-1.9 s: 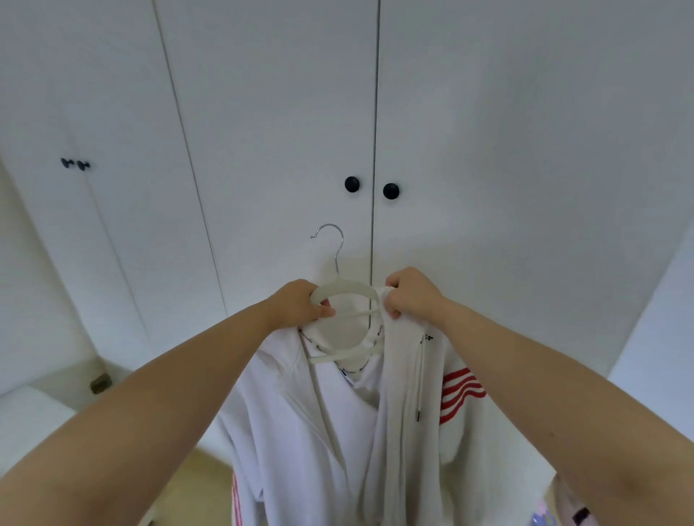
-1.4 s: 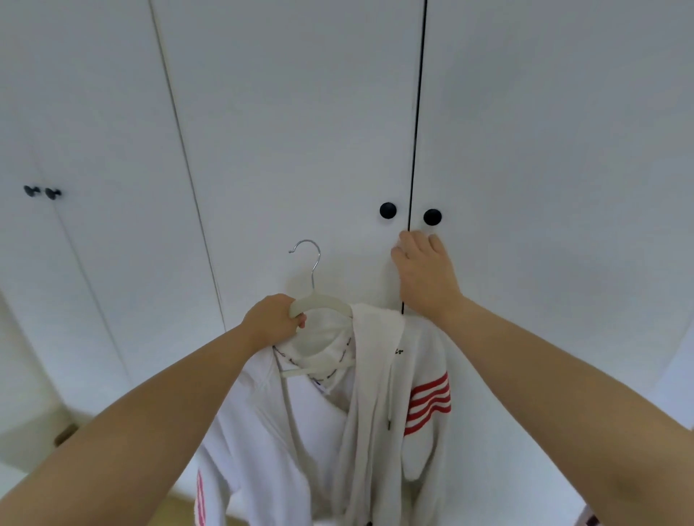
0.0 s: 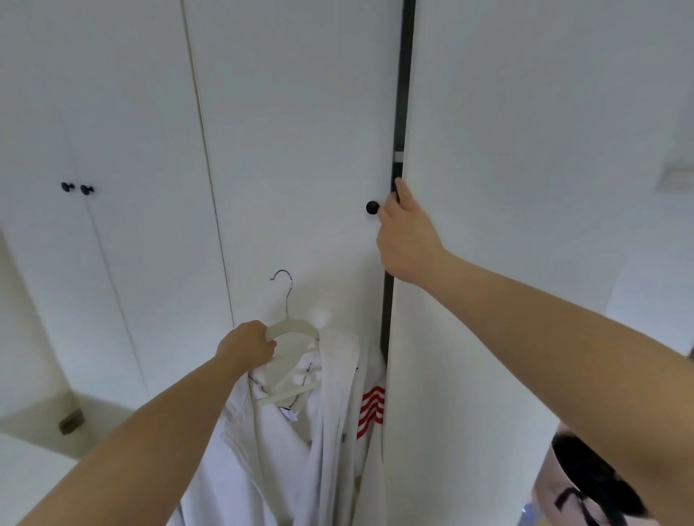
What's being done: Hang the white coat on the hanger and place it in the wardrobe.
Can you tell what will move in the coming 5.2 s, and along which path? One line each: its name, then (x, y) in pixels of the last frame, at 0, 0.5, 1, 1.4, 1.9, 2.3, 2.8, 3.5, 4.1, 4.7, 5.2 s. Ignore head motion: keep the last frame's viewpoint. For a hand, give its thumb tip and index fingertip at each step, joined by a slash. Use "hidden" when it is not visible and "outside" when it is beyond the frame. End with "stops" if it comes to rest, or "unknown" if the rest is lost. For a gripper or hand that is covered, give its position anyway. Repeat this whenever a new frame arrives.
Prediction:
white coat with red stripes on a hanger: (298, 445) (298, 442) (342, 457) (394, 467) (444, 469) (462, 444) (489, 386) (500, 296) (507, 298) stops
white wardrobe door with black knob: (510, 244) (552, 271) (653, 309) outside outside outside stops
left hand: (270, 341)/(264, 347) (293, 337)/(290, 342) (352, 355)/(349, 359) (412, 357)/(408, 358) (457, 360)/(456, 363) (474, 338)/(476, 343) (492, 287)/(485, 288) (508, 225)/(521, 215) (510, 230)/(517, 207) (536, 235)/(540, 213) (536, 236)/(542, 228)
right hand: (395, 238)/(411, 238) (403, 317)/(412, 316) (518, 362)/(538, 366) (587, 390)/(603, 352) outside/(691, 370) (585, 393)/(575, 361) (544, 314)/(558, 326) (542, 241)/(552, 247) (536, 225)/(549, 236) (545, 247)/(550, 255) (539, 251)/(550, 257)

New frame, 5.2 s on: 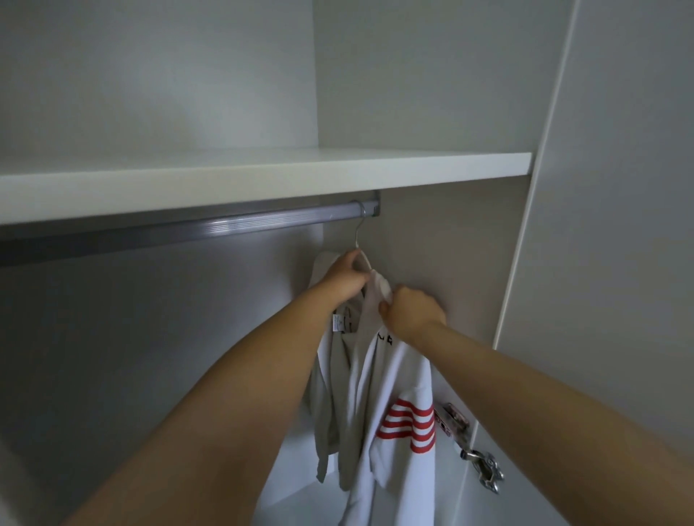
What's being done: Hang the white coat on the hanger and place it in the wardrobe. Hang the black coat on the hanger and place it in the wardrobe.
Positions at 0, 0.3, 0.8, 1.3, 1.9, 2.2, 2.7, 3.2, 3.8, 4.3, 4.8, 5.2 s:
white coat with red stripes on a hanger: (377, 390) (390, 407) (397, 458) (336, 521) hidden hidden hidden hidden hidden hidden hidden hidden
left hand: (371, 272)/(372, 256) (374, 307)/(378, 299) (413, 389)/(400, 342) outside unknown
right hand: (385, 298)/(397, 299) (403, 311)/(413, 302) (479, 424)/(465, 384) outside unknown

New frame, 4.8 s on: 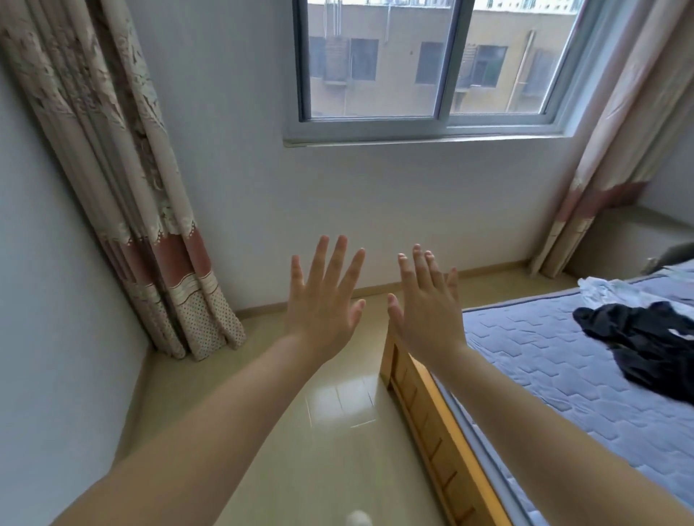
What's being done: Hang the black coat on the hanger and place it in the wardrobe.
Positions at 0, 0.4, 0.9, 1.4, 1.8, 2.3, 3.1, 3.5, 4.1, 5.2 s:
black coat: (648, 342) (648, 342) (648, 342) (648, 342) (648, 342) (648, 342) (648, 342) (671, 345) (679, 338) (649, 327)
left hand: (368, 296)/(359, 242) (382, 206)/(378, 174) (389, 165)/(393, 145) (454, 181)/(467, 166) (524, 186)/(539, 175) (594, 218)/(614, 212) (617, 304)/(648, 309) (635, 324)/(649, 339) (666, 324)/(680, 332) (646, 322)/(669, 331)
right hand: (391, 298)/(404, 258) (394, 208)/(407, 192) (399, 170)/(413, 164) (466, 186)/(482, 177) (531, 199)/(550, 195) (598, 227)/(622, 226) (598, 312)/(631, 326) (603, 332)/(615, 340) (640, 338)/(674, 356) (641, 334)/(649, 341)

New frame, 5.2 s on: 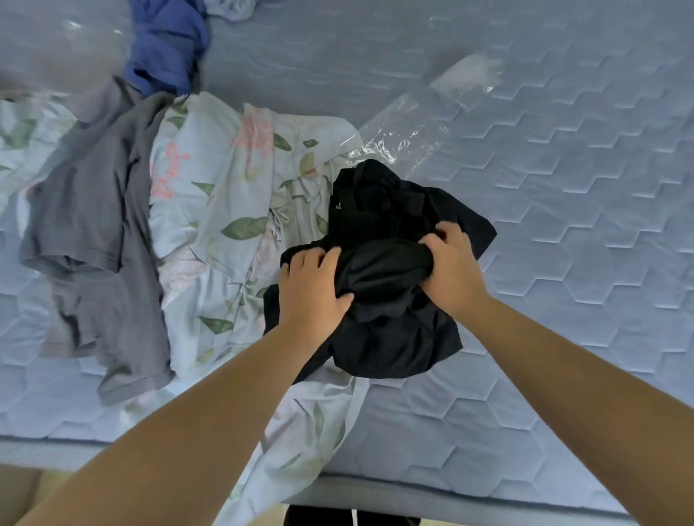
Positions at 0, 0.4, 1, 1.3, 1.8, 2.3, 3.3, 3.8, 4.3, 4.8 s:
black coat: (380, 271) (376, 279) (413, 343) (380, 318) (390, 327) (461, 338) (425, 351) (457, 413) outside outside
left hand: (350, 290)/(335, 248) (343, 305)/(321, 239) (358, 356)/(363, 349) (328, 329)/(322, 325) (367, 349)/(352, 302) (400, 342)/(391, 323) (396, 380)/(413, 325) (435, 412)/(440, 380) outside outside
right hand: (415, 268)/(421, 248) (404, 265)/(423, 208) (493, 350)/(492, 334) (408, 280)/(396, 268) (410, 272)/(419, 270) (513, 306)/(522, 304) (451, 363)/(452, 331) (495, 409)/(491, 404) outside outside

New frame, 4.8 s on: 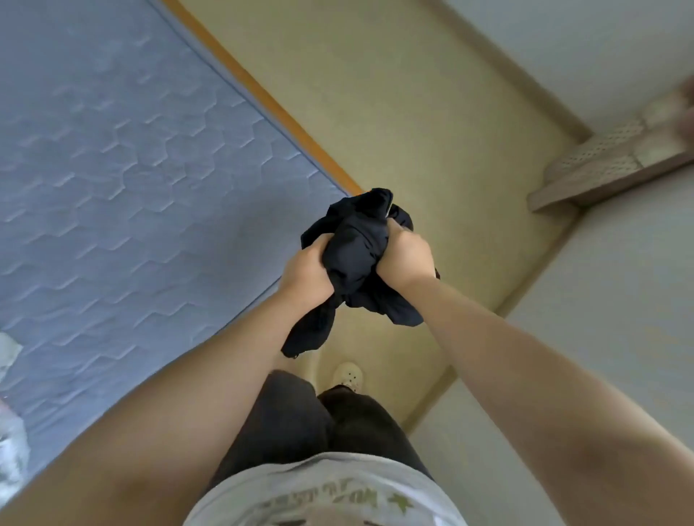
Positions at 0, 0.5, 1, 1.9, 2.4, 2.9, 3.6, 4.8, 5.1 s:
black coat: (354, 258) (411, 95) outside outside outside outside outside outside outside
left hand: (346, 264)/(341, 239) (397, 96)/(396, 82) outside outside outside outside outside outside outside
right hand: (387, 250)/(384, 238) (441, 89)/(440, 78) outside outside outside outside outside outside outside

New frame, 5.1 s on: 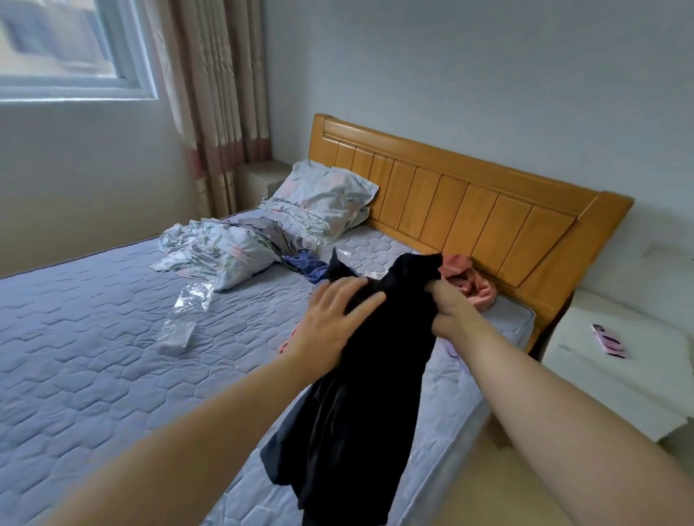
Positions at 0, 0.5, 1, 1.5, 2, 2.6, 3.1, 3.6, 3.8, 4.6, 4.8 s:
black coat: (363, 390) (401, 352) (368, 396) (354, 408) (359, 402) (352, 413) (367, 401) (365, 405) (359, 404) (367, 412) (363, 413)
left hand: (361, 319)/(377, 284) (380, 318)/(380, 317) (347, 353)/(336, 339) (345, 418)/(311, 423) (299, 437)/(293, 434) (384, 472)/(364, 446) (408, 470)/(405, 467) (365, 455)/(348, 459) (352, 431)/(329, 454) (373, 486)/(373, 494) (349, 455)/(334, 471)
right hand: (403, 284)/(394, 286) (399, 263)/(398, 261) (394, 327)/(398, 320) (381, 396)/(392, 386) (399, 347)/(397, 347) (391, 442)/(395, 445) (446, 390)/(454, 389) (403, 438)/(397, 425) (391, 457)/(377, 431) (427, 440)/(424, 443) (398, 439)/(388, 428)

